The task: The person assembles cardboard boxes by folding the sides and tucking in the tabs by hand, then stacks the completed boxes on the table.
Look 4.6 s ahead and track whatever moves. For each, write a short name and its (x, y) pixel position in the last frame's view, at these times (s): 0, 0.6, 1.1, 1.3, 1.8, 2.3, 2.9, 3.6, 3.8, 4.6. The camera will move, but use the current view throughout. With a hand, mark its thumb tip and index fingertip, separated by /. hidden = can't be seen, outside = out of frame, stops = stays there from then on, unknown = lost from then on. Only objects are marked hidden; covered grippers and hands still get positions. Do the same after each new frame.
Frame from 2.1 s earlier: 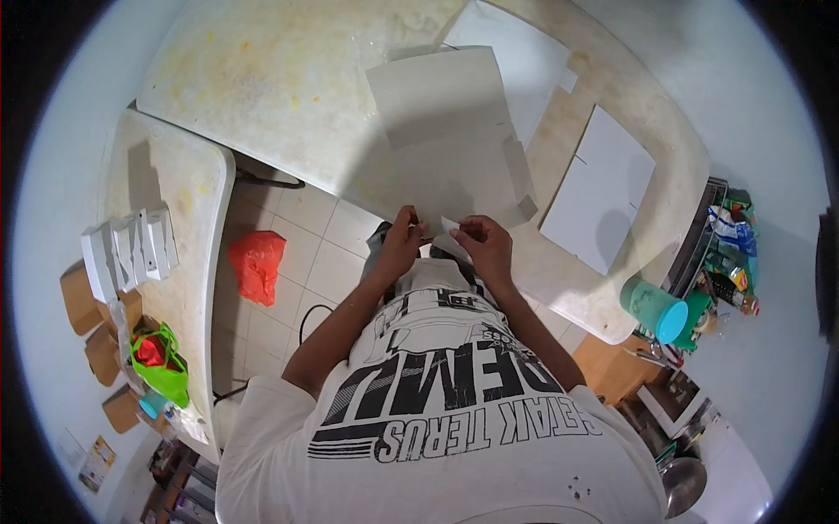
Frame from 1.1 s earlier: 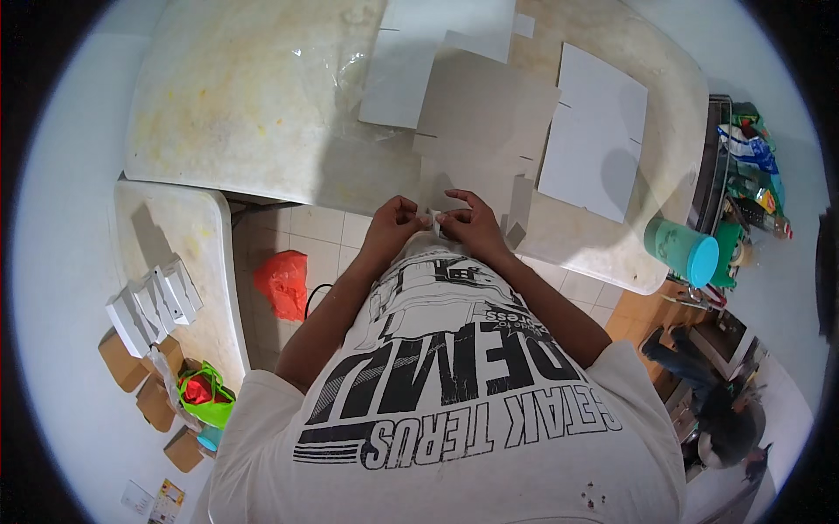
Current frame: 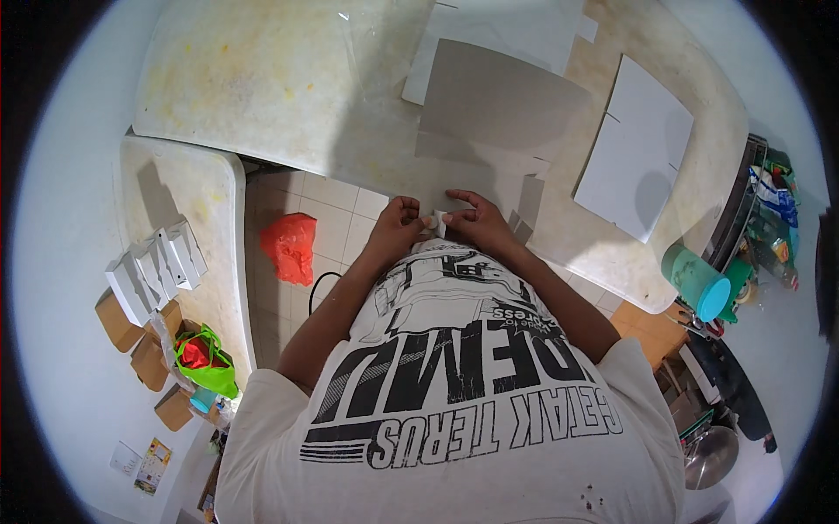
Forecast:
cardboard box blank: (488, 148) (486, 145) (489, 143) (487, 143) (488, 142) (492, 141) (490, 147) (490, 159) (492, 152) (509, 106)
left hand: (429, 218)/(421, 205) (427, 217)/(419, 205) (428, 215)/(417, 201) (429, 216)/(421, 203) (426, 214)/(413, 201) (428, 212)/(404, 198) (431, 215)/(415, 195) (425, 222)/(420, 208) (425, 224)/(420, 211) (434, 149)/(423, 143)
right hand: (445, 216)/(449, 192) (442, 215)/(445, 199) (441, 214)/(445, 198) (442, 211)/(446, 195) (443, 211)/(445, 191) (442, 212)/(444, 190) (434, 206)/(437, 194) (434, 224)/(436, 197) (435, 220)/(439, 196) (462, 146)/(462, 134)

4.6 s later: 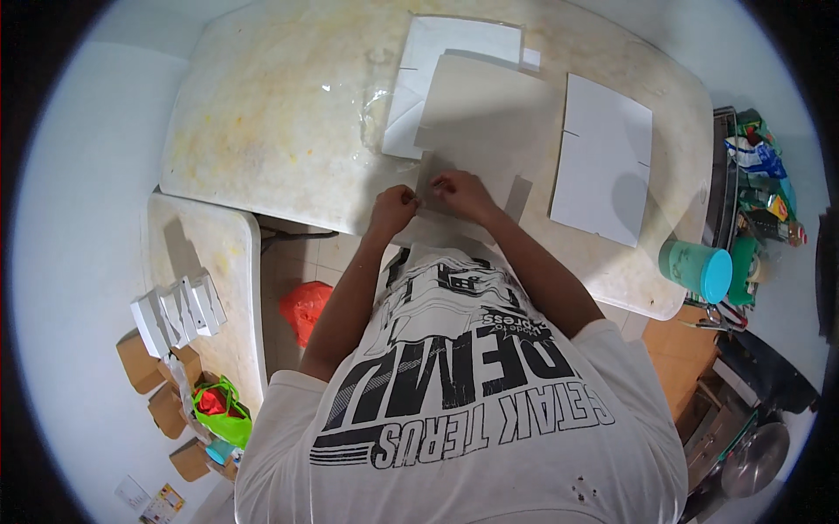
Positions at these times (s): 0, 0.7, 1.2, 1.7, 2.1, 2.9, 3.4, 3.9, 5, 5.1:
cardboard box blank: (477, 147) (472, 151) (470, 147) (470, 142) (452, 158) (446, 171) (439, 167) (436, 167) (432, 184) (431, 183)
left hand: (419, 197)/(409, 194) (419, 202)/(408, 199) (414, 201)/(403, 205) (432, 196)/(428, 176) (472, 235)/(467, 229) (467, 239)/(471, 244) (474, 234)/(471, 235) (474, 232)/(472, 238) (479, 248)/(477, 247) (474, 250)/(473, 247)
right hand: (441, 189)/(440, 180) (506, 244)/(511, 224) (494, 238)/(497, 217) (488, 222)/(492, 205) (491, 226)/(502, 204) (489, 242)/(501, 213) (491, 233)/(499, 207) (491, 231)/(500, 206) (494, 245)/(501, 236) (492, 242)/(500, 236)

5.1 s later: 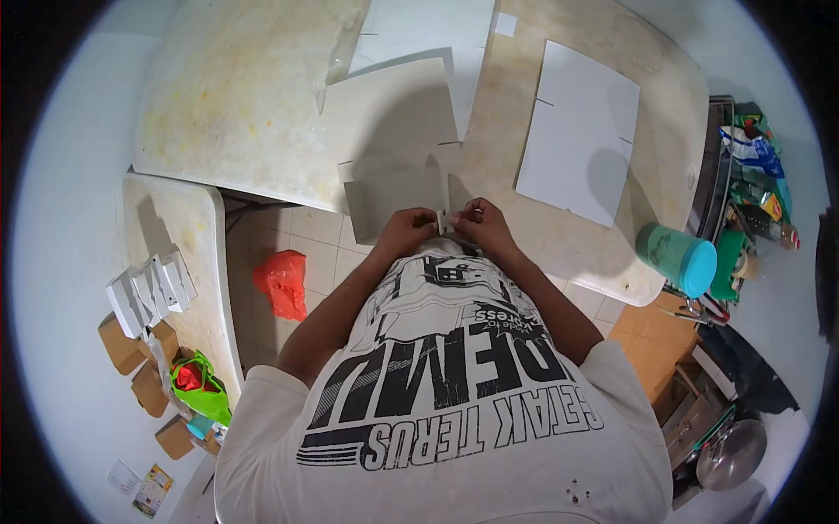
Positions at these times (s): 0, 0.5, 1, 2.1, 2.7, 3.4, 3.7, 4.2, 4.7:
cardboard box blank: (392, 152) (416, 151) (419, 121) (458, 100) (441, 100) (436, 114) (442, 118) (448, 117) (452, 139)
left hand: (436, 223)/(435, 219) (424, 227)/(427, 229) (396, 234)/(396, 223) (367, 121)/(370, 118) (406, 126)/(404, 133) (394, 103)/(396, 105) (406, 104)/(406, 104) (424, 99)/(408, 84) (405, 156)/(389, 131)
right hand: (454, 216)/(464, 209) (445, 235)/(433, 226) (437, 238)/(435, 234) (451, 156)/(449, 140) (419, 134)/(418, 138) (500, 111)/(486, 100) (483, 124)/(477, 114) (477, 114)/(485, 119) (492, 186)/(501, 178)

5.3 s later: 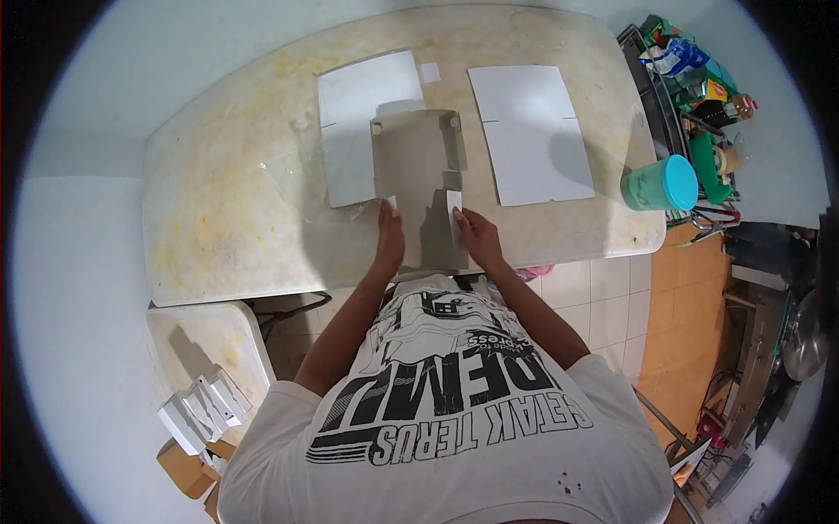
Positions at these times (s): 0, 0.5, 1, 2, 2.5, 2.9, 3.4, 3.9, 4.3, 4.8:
cardboard box blank: (419, 191) (411, 199) (418, 196) (414, 166) (427, 170) (381, 137) (378, 129) (379, 131) (384, 139) (390, 137)
left hand: (399, 214)/(382, 199) (391, 218)/(399, 222) (404, 216)/(402, 229) (407, 203)/(400, 209) (381, 200)/(388, 200) (340, 183)/(329, 180) (363, 182)/(367, 172) (384, 176)/(380, 152) (364, 212)/(353, 209) (368, 203)/(360, 201)
right hand: (455, 218)/(461, 201) (446, 219)/(444, 218) (459, 193)/(458, 208) (454, 173)/(462, 183) (474, 190)/(484, 184) (423, 197)/(411, 185) (410, 170)/(404, 161) (398, 180)/(395, 152) (440, 198)/(446, 182) (440, 191)/(442, 179)

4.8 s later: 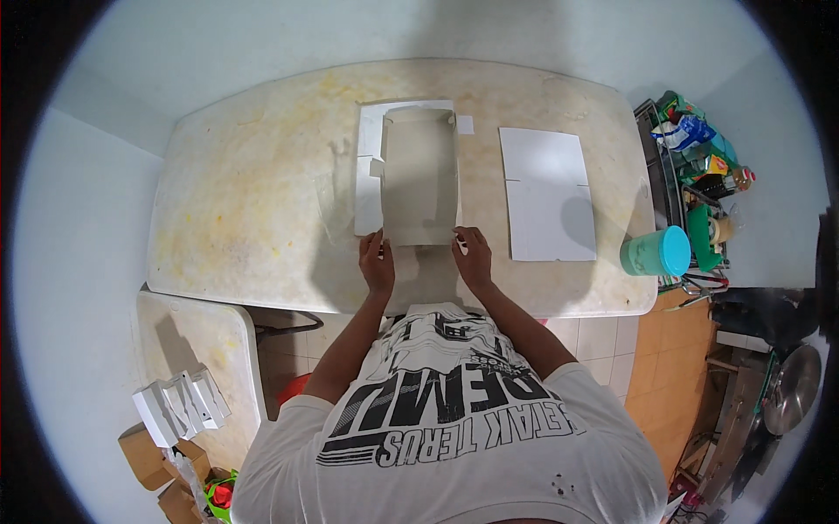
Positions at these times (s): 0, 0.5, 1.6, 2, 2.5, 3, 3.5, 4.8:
cardboard box blank: (419, 179) (414, 180) (405, 177) (409, 174) (414, 176) (420, 206) (437, 227) (438, 267)
left hand: (388, 237)/(380, 234) (396, 249)/(397, 237) (388, 244)/(392, 235) (390, 242)/(393, 229) (380, 219)/(375, 224) (397, 264)/(394, 270) (408, 287)/(409, 291) (390, 320)/(386, 314)
right hand: (457, 238)/(461, 227) (456, 247)/(452, 238) (448, 247)/(439, 240) (447, 241)/(436, 233) (400, 250)/(406, 237) (428, 261)/(429, 270) (420, 281)/(425, 293) (403, 322)/(405, 308)

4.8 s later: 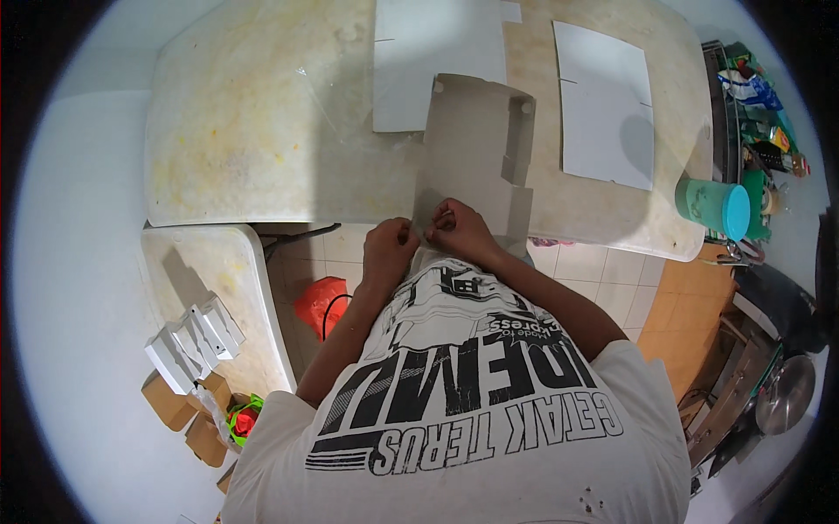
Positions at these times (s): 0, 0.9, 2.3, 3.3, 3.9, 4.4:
cardboard box blank: (475, 170) (464, 161) (436, 139) (425, 135) (425, 137) (431, 134)
left hand: (416, 231)/(411, 224) (405, 210)/(396, 209) (450, 205)/(441, 205) (460, 202)/(458, 209) (463, 199)/(466, 195) (456, 207)/(453, 206)
right hand: (431, 234)/(433, 216) (493, 191)/(495, 185) (482, 215)/(479, 196) (479, 209)/(483, 182) (479, 200)/(489, 191) (481, 216)/(479, 197)

